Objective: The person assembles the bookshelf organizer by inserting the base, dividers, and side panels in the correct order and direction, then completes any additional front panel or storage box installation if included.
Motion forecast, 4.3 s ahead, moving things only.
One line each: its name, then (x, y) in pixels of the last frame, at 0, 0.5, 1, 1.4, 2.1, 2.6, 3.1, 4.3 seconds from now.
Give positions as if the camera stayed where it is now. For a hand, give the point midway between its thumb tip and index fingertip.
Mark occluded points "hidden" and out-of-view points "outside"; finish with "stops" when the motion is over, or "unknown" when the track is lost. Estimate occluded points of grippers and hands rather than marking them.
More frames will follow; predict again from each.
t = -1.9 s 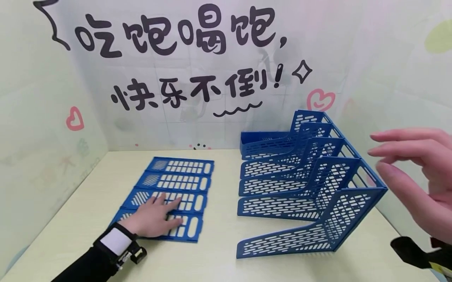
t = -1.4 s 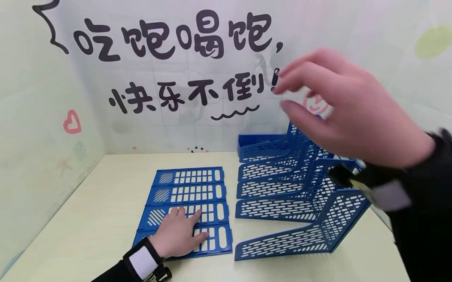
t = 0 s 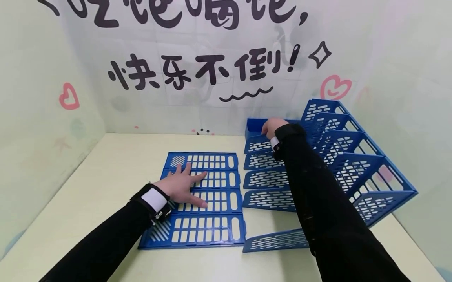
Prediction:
right hand: (259, 136) (250, 136) (250, 136) (249, 135) (249, 140) (241, 139) (236, 140) (240, 156)

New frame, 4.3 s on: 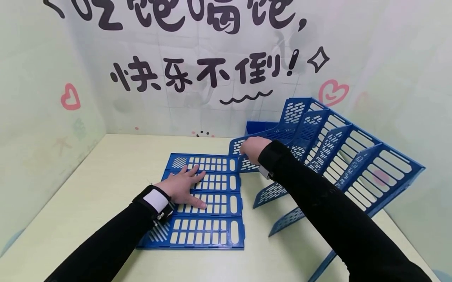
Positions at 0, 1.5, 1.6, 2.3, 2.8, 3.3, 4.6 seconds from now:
blue file rack base with dividers: (329, 169) (323, 168) (323, 170) (320, 173) (319, 172) (319, 172) (317, 176)
right hand: (240, 157) (225, 170) (232, 187) (238, 180) (236, 180) (234, 178) (232, 199)

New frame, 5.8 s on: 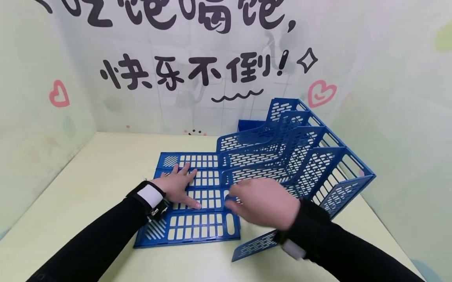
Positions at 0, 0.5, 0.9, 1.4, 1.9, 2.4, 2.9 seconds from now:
blue flat slotted back panel: (191, 191) (192, 191) (192, 190) (191, 190) (192, 191) (190, 192) (206, 191)
blue file rack base with dividers: (302, 171) (304, 170) (304, 170) (301, 169) (306, 168) (306, 168) (312, 166)
left hand: (194, 187) (198, 200) unknown
right hand: (222, 209) (241, 231) (242, 229) (230, 232) (242, 209) (221, 161) (238, 170)

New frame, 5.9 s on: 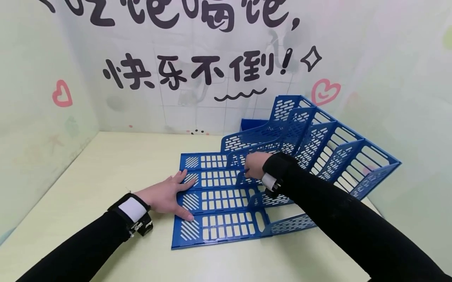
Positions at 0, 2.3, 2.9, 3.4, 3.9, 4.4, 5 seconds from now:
blue flat slotted back panel: (219, 191) (218, 192) (217, 192) (215, 189) (199, 159) (232, 93) (248, 87)
blue file rack base with dividers: (315, 164) (313, 172) (308, 171) (309, 173) (303, 183) (275, 187) (261, 185)
left hand: (190, 198) (192, 195) (191, 196) (175, 184) (149, 152) (162, 150) (163, 151)
right hand: (242, 178) (236, 210) (339, 142) (343, 158) unknown

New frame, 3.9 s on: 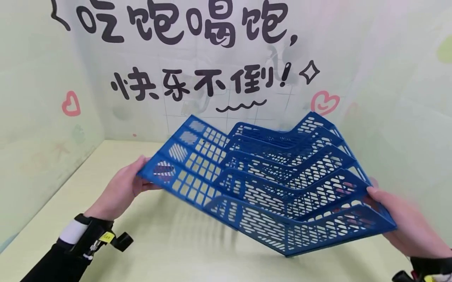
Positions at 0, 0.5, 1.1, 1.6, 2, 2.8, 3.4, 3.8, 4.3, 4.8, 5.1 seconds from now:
blue flat slotted back panel: (200, 166) (232, 104) (247, 99) (248, 94) (251, 99) (251, 99) (249, 99) (248, 100) (251, 110) (247, 117) (248, 116)
blue file rack base with dividers: (300, 192) (274, 195) (259, 193) (249, 186) (247, 193) stops
left hand: (151, 159) (164, 157) (165, 158) (164, 162) (167, 160) (176, 81) (189, 75) (189, 79) (193, 91) (187, 94) (189, 71)

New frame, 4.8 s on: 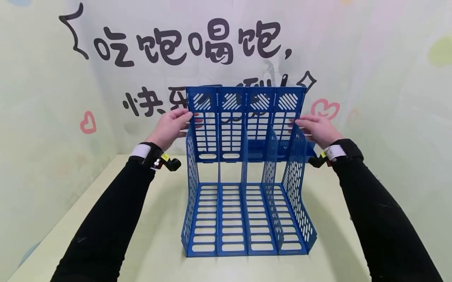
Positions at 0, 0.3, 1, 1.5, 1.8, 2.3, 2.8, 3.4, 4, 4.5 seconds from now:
blue flat slotted back panel: (245, 127) (246, 126) (249, 127) (247, 129) (249, 130) (244, 134) (248, 142) (245, 147) (245, 151) (245, 152)
left hand: (188, 108) (189, 87) (196, 92) (195, 93) (197, 95) (191, 102) (198, 108) (196, 119) (199, 125) (199, 125)
right hand: (287, 115) (293, 88) (293, 95) (292, 97) (292, 99) (286, 102) (289, 114) (285, 120) (285, 123) (284, 125)

